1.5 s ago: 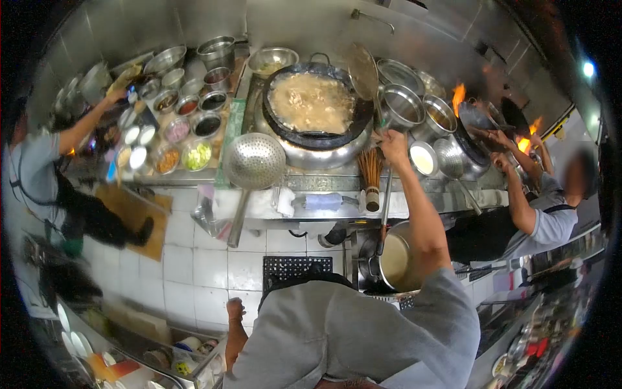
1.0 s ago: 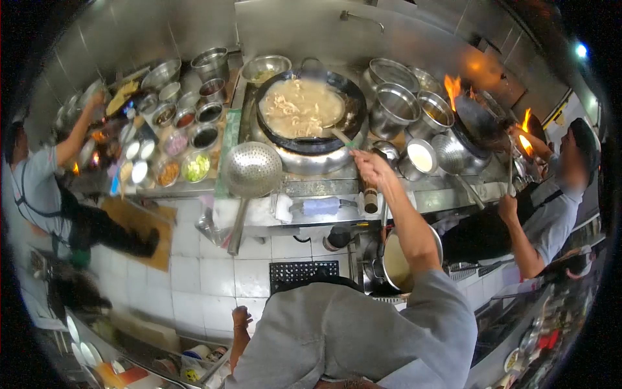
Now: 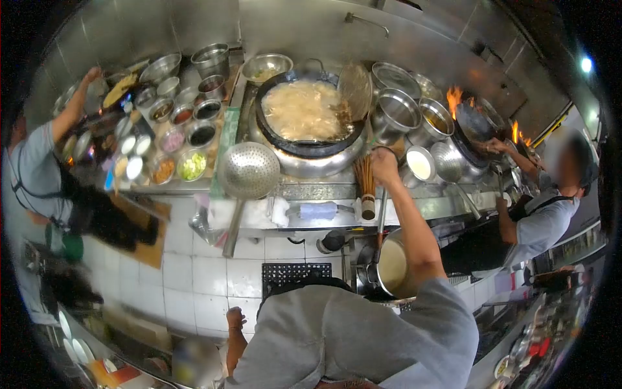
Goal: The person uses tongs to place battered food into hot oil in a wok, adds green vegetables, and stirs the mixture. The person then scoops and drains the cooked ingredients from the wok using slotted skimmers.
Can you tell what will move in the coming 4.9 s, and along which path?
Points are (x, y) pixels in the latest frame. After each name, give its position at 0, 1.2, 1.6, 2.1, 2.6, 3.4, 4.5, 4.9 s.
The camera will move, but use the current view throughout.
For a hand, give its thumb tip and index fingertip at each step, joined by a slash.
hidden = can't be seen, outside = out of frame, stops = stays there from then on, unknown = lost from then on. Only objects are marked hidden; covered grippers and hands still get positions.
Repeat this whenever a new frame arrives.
wire mesh strainer with green-banded handle: (356, 93) (353, 103) (351, 114) (369, 89) (294, 40) (323, 82) (287, 103) (309, 106)
left hand: (239, 309)/(241, 308) (240, 307)/(242, 309) (243, 304)/(245, 305) (241, 303)/(243, 304) (238, 304)/(239, 305) (208, 276)/(210, 277) (223, 299)/(227, 298) (230, 299)/(231, 298)
right hand: (372, 157)/(371, 158) (357, 170)/(356, 169) (368, 177)/(368, 173) (384, 162)/(382, 162) (311, 76)/(311, 84) (356, 134)/(354, 138) (358, 169)/(355, 181) (363, 165)/(361, 173)

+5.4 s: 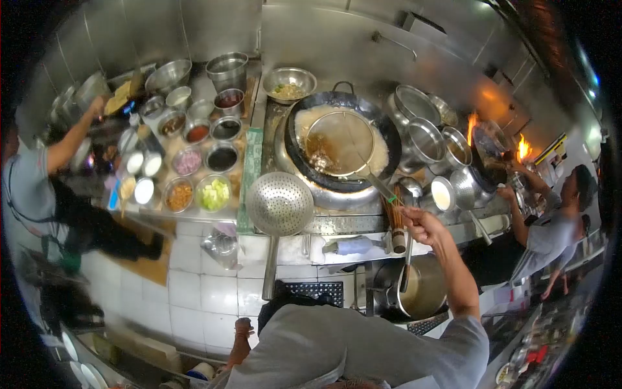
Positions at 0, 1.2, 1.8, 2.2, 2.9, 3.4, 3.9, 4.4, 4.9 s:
wire mesh strainer with green-banded handle: (339, 142) (355, 116) (413, 122) (429, 137) stops
perforated steel skimmer: (280, 203) (280, 203) (280, 203) (283, 201) (271, 187) (389, 258) (429, 327) (404, 296) (403, 305)
left hand: (249, 319)/(249, 318) (236, 321)/(240, 321) (236, 296)/(238, 296) (257, 277)/(269, 282) (268, 276)/(265, 283) (347, 330)/(343, 328) (389, 363)/(391, 359) (364, 347)/(365, 342) (366, 363)/(367, 356)
right hand: (408, 210)/(399, 210) (406, 172)/(403, 181) (438, 215)/(431, 217) (444, 204)/(425, 201) (408, 388)/(407, 386) outside outside outside outside

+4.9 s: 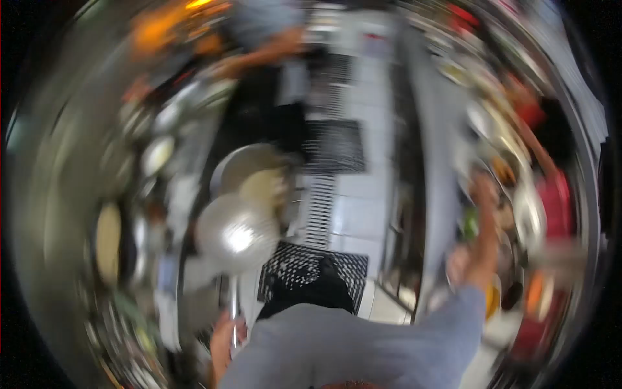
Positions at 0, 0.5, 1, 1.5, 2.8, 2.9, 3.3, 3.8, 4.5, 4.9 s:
perforated steel skimmer: (237, 233) (212, 255) (182, 299) (182, 298) (234, 224) (245, 225) (257, 228) (242, 231) (257, 224) (251, 232)
handful of pale and orange food pieces: (431, 180) (364, 175) (108, 220) hidden hidden hidden hidden hidden hidden hidden
handful of brown and white meat slices: (503, 216) (503, 216) (503, 216) (503, 216) (503, 216) (503, 216) (500, 212) (494, 210) (490, 208) (505, 207)
left hand: (243, 322)/(241, 314) (236, 336)/(237, 327) (225, 358)/(222, 346) (225, 358)/(222, 346) (230, 304)/(234, 299) (236, 304)/(240, 299) (249, 307)/(252, 302) (234, 307)/(236, 303) (248, 306)/(252, 303) (246, 307)/(253, 313)
right hand: (472, 186)/(474, 182) (366, 189)/(366, 170) (116, 221)/(107, 214) (130, 186)/(130, 172) (382, 240)/(380, 231) (397, 245)/(396, 237) (498, 214)/(500, 216) (492, 212)/(495, 216) (493, 205)/(494, 213) (515, 207)/(511, 200)

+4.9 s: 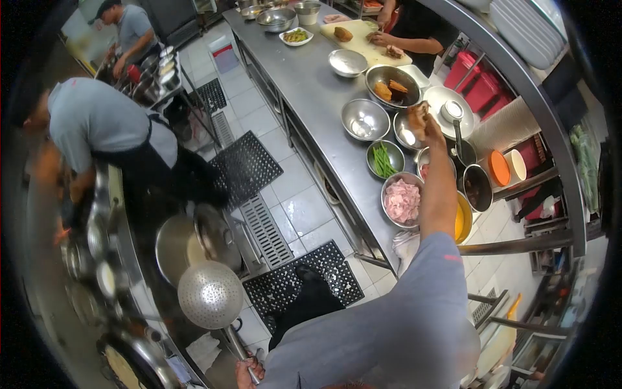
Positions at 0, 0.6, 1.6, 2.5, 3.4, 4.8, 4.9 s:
perforated steel skimmer: (210, 295) (204, 355) outside outside outside (120, 386) outside
handful of brown and white meat slices: (417, 119) (246, 262) outside outside hidden hidden hidden
left hand: (242, 359)/(251, 360) (264, 387)/(264, 382) outside outside outside outside outside
right hand: (425, 113)/(417, 110) (221, 268)/(209, 260) outside (164, 325)/(161, 313) (196, 306)/(194, 300) (196, 324)/(193, 318) (199, 322)/(197, 316)

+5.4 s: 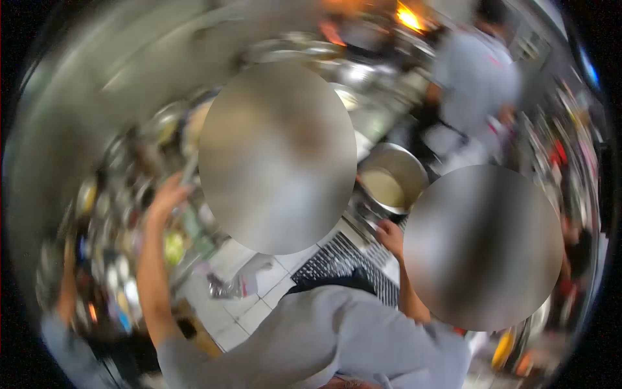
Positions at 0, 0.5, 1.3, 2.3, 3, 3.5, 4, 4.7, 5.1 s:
perforated steel skimmer: (203, 103) (183, 91) (432, 212) (427, 192) (199, 121) (224, 121) (177, 117) (194, 129) (194, 129)
small steel bowl: hidden hidden (515, 290) (468, 177) (326, 167) (330, 158) (332, 165) (344, 174) (347, 175)
bunch of green vegetable stalks: hidden hidden (511, 289) (435, 198) (202, 128) (227, 124) (185, 123) (199, 136) (197, 135)
left hand: (187, 189)/(185, 178) (180, 178)/(191, 185) (409, 270)/(409, 265) (392, 257)/(395, 251) (205, 161)/(203, 167) (213, 161)/(221, 166) (171, 157)/(177, 161) (186, 168)/(189, 172) (186, 171)/(190, 177)
right hand: (377, 227)/(378, 225) (427, 264)/(435, 258) (503, 285)/(502, 286) (472, 190)/(478, 171) (349, 168)/(348, 162) (354, 162)/(354, 159) (354, 167)/(354, 164) (366, 175)/(365, 172) (369, 176)/(368, 172)

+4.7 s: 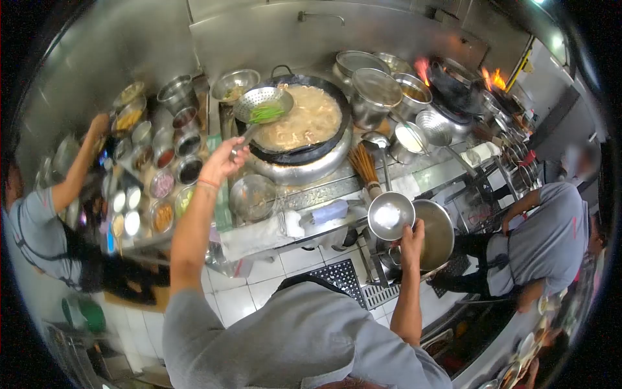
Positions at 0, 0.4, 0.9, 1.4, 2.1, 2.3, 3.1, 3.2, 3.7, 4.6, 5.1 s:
small steel bowl: (391, 216) (393, 218) (381, 192) (323, 186) stops
left hand: (241, 139)/(242, 144) (240, 143)/(241, 149) (230, 146)/(241, 155) (234, 242)/(245, 239) (326, 250)/(322, 246) (327, 246)/(333, 243) (326, 274)/(325, 276) (315, 281)/(313, 283) (319, 283)/(316, 286) (325, 276)/(320, 277) (318, 284)/(313, 286)
right hand: (407, 224)/(407, 221) (409, 226)/(410, 222) (398, 201)/(398, 198) (339, 181)/(338, 179) (344, 251)/(349, 240) (336, 229)/(351, 213) (428, 363)/(437, 368) outside outside outside (399, 362)/(409, 362)

